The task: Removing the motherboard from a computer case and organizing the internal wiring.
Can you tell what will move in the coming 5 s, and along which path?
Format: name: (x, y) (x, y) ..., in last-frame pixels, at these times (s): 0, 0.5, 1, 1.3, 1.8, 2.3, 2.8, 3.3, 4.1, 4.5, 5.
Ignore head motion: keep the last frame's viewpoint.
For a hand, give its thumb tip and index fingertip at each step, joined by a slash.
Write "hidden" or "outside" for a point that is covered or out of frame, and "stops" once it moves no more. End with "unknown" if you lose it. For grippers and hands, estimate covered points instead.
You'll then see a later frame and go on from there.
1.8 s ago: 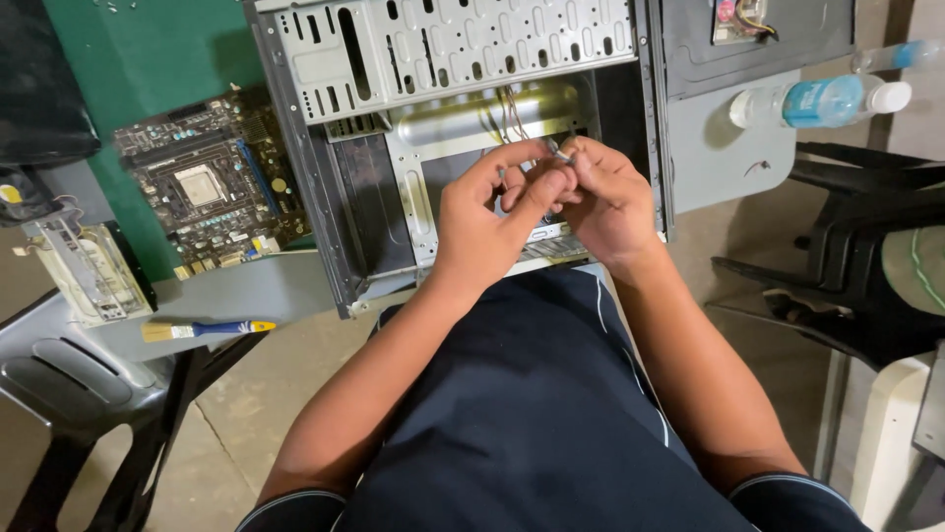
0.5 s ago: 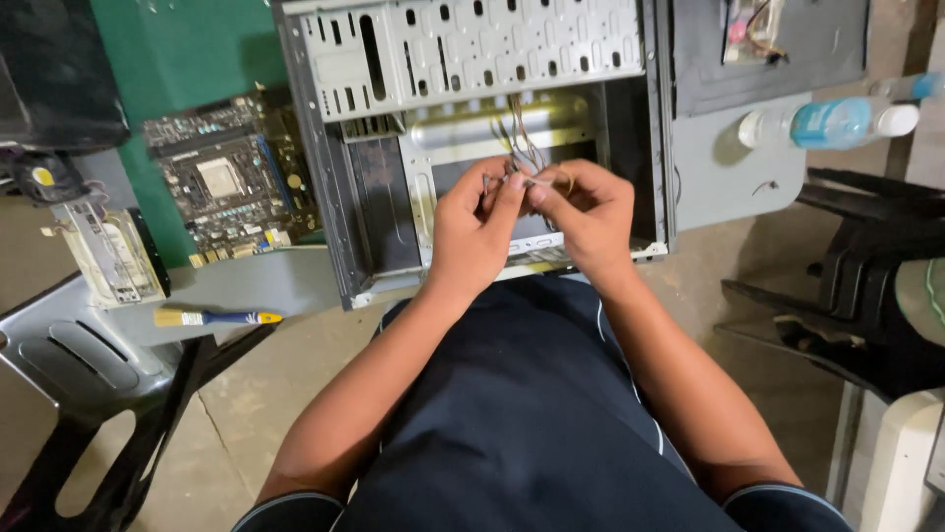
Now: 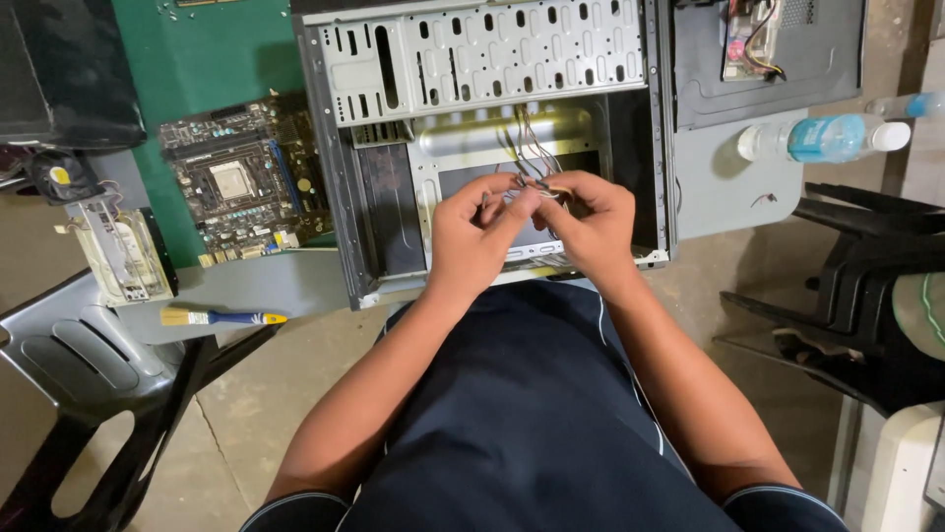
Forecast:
bundle of multicolored front-panel wires: (532, 174) (514, 202) (389, 183) (382, 175) (382, 179) (402, 186) (457, 176) (451, 171) (470, 187) (482, 188) (478, 190)
left hand: (532, 196)/(525, 185) (510, 218)/(503, 203) (373, 179)/(382, 180) (353, 173)/(363, 172) (359, 178)/(369, 177) (398, 186)/(396, 186) (466, 182)/(457, 174) (459, 176)/(457, 169) (462, 188)/(466, 178) (455, 191)/(466, 180) (449, 187)/(467, 173)
right hand: (527, 199)/(535, 192) (507, 219)/(499, 200) (614, 159)/(618, 126) (613, 159)/(604, 147) (518, 174)/(516, 193) (536, 140)/(521, 156) (476, 197)/(473, 176) (463, 174)/(465, 176) (485, 180)/(482, 184) (503, 183)/(498, 187) (502, 183)/(496, 187)

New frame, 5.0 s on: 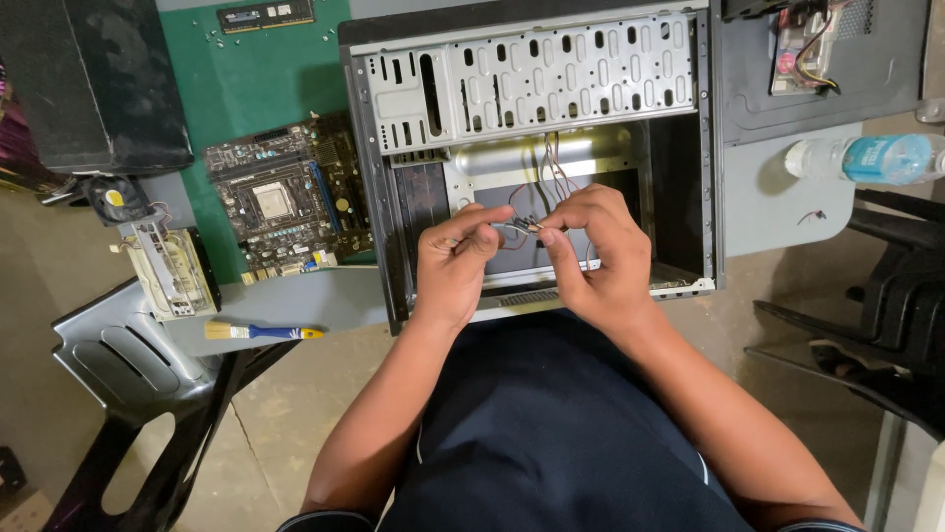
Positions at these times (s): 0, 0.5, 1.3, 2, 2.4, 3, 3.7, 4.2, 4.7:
open computer case: (532, 155) (532, 155) (532, 155) (532, 155) (532, 155) (532, 155) (532, 155) (532, 155) (551, 170)
bundle of multicolored front-panel wires: (523, 226) (526, 230) (532, 231) (532, 231) (530, 237) (542, 244) (628, 194) (583, 190) (641, 164)
left hand: (493, 222)/(509, 206) (504, 222)/(519, 209) (512, 214)/(529, 213) (508, 212)/(524, 211) (506, 218)/(520, 217) (526, 233)/(535, 231) (453, 221)/(483, 227) (533, 330)/(504, 267) (511, 308)/(502, 308)
right hand: (549, 222)/(542, 226) (542, 230)/(539, 233) (548, 232)/(544, 235) (545, 237)/(543, 241) (541, 243)/(539, 250) (530, 255)/(532, 242) (635, 230)/(647, 259) (567, 210)/(600, 217) (607, 165)/(643, 178)

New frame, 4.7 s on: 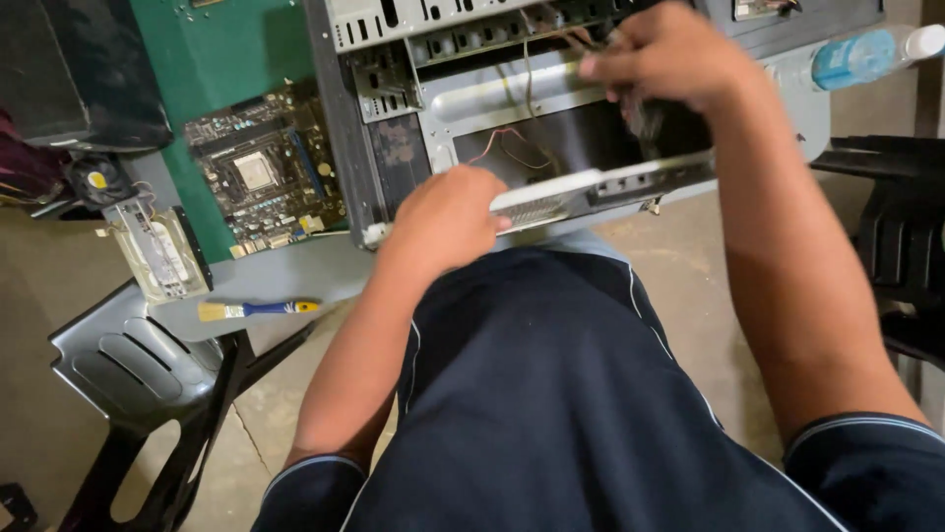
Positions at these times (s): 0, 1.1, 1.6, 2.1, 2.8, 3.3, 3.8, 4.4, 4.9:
open computer case: (524, 81) (520, 71) (516, 70) (515, 76) (522, 73) (521, 70) (520, 67) (519, 62) (512, 65)
bundle of multicolored front-panel wires: (613, 66) hidden hidden hidden (591, 61) (608, 53) (620, 55) (598, 89) (599, 100)
left hand: (499, 224)/(490, 226) (487, 192)/(454, 191) (482, 190)/(478, 168) (488, 194)/(483, 171) (488, 193)/(472, 197) (491, 197)/(466, 199) (487, 198)/(464, 202) (489, 199)/(457, 196) (485, 202)/(463, 207)
right hand: (580, 73)/(616, 82) (599, 35)/(645, 48) unknown

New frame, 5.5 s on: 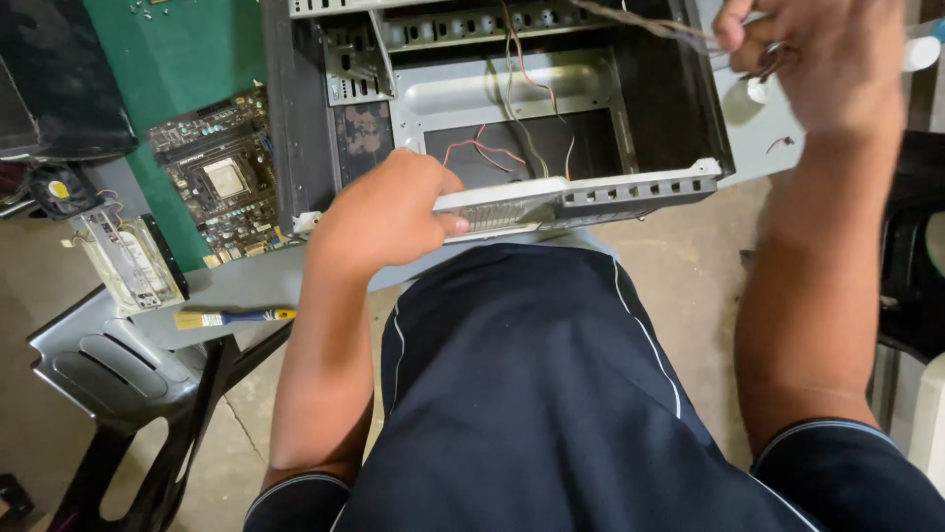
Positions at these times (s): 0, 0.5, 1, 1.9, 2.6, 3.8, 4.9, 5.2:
open computer case: (495, 81) (504, 72) (516, 30) outside (468, 57) (449, 78) (473, 95) (492, 107)
bundle of multicolored front-panel wires: (672, 30) (687, 4) (717, 44) (780, 127) stops
red and white wire with connector: (478, 145) (478, 145) (478, 145) (478, 145) (478, 145) (540, 108) (655, 15) (820, 81)
left hand: (458, 224)/(425, 228) (461, 227)/(422, 226) (460, 232)/(426, 233) (468, 244)/(439, 246) (469, 258)/(470, 245) (474, 265)/(468, 258) (469, 262)/(468, 262) (479, 264)/(475, 260)
right hand: outside/(733, 23) outside/(824, 0) unknown

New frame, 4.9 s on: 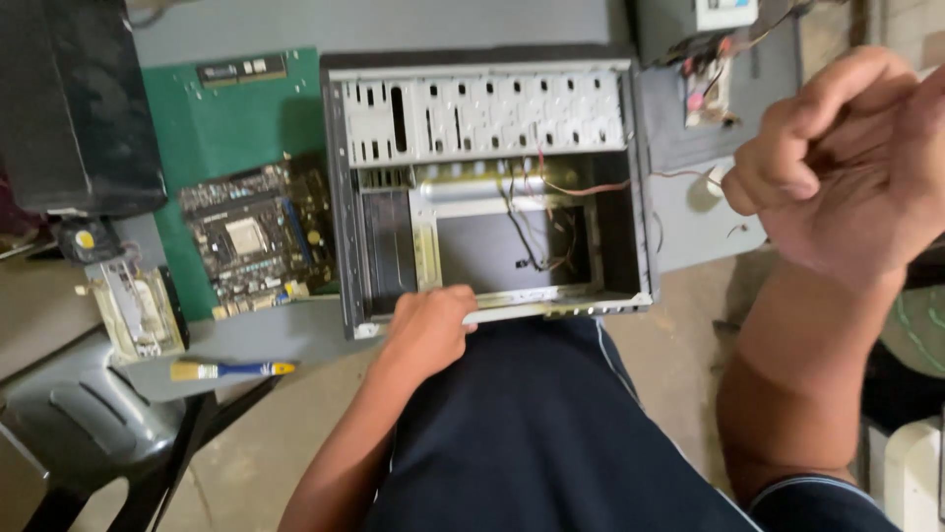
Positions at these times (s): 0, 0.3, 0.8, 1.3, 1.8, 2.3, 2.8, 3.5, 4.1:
open computer case: (490, 192) (504, 200) (553, 209) stops
red and white wire with connector: (628, 183) (707, 234) (694, 285) (644, 271) (701, 311) (626, 359) (634, 367) (661, 355) (637, 333)
left hand: (466, 322)/(465, 322) (475, 323)/(472, 320) (534, 306)/(525, 293) (485, 221)/(516, 224) (556, 329)/(597, 352) (604, 379)/(618, 369) (624, 392)/(637, 388) (634, 371)/(616, 390) (624, 346)/(591, 381)
right hand: (933, 86)/(789, 137) outside/(863, 180) (868, 246)/(713, 301) (743, 373)/(619, 358) (717, 416)/(609, 364) (614, 367)/(607, 339) (623, 387)/(601, 343) (636, 358)/(639, 330) (631, 339)/(621, 318)

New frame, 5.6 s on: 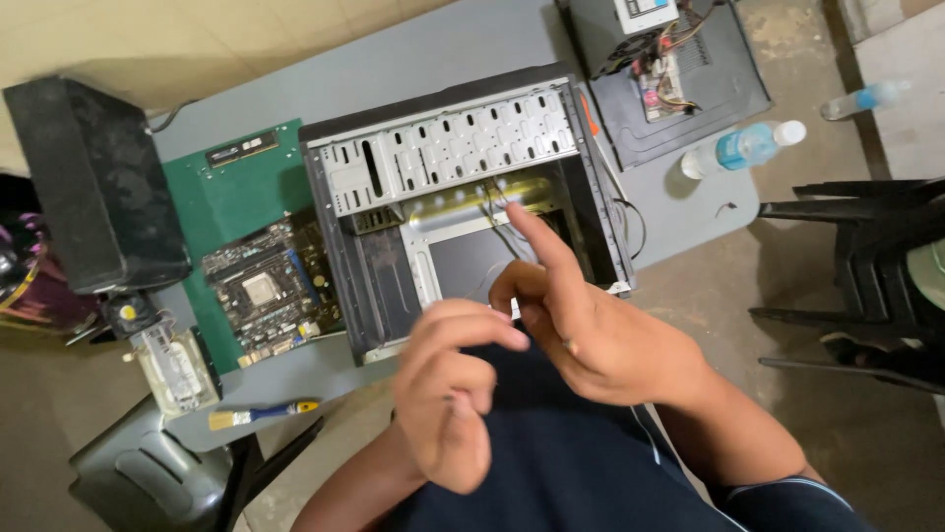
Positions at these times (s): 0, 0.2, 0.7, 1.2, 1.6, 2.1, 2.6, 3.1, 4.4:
red and white wire with connector: (534, 337) (554, 362) (549, 356) (531, 380) (527, 389) (530, 388) (530, 364) (536, 353) (528, 340)
left hand: (455, 406)/(481, 398) (543, 370)/(475, 390) (512, 362)/(460, 382) (494, 361)/(421, 369) (493, 370)/(426, 378) (498, 371)/(431, 370) (515, 359)/(410, 357) (528, 359)/(420, 356) (512, 336)/(435, 346)
right hand: (535, 316)/(514, 211) (525, 333)/(533, 214) (547, 351)/(549, 299) (571, 376)/(574, 355) (564, 391)/(571, 366) (573, 399)/(580, 377) (582, 358)/(587, 368) (583, 339)/(582, 353) (568, 348)/(569, 354)

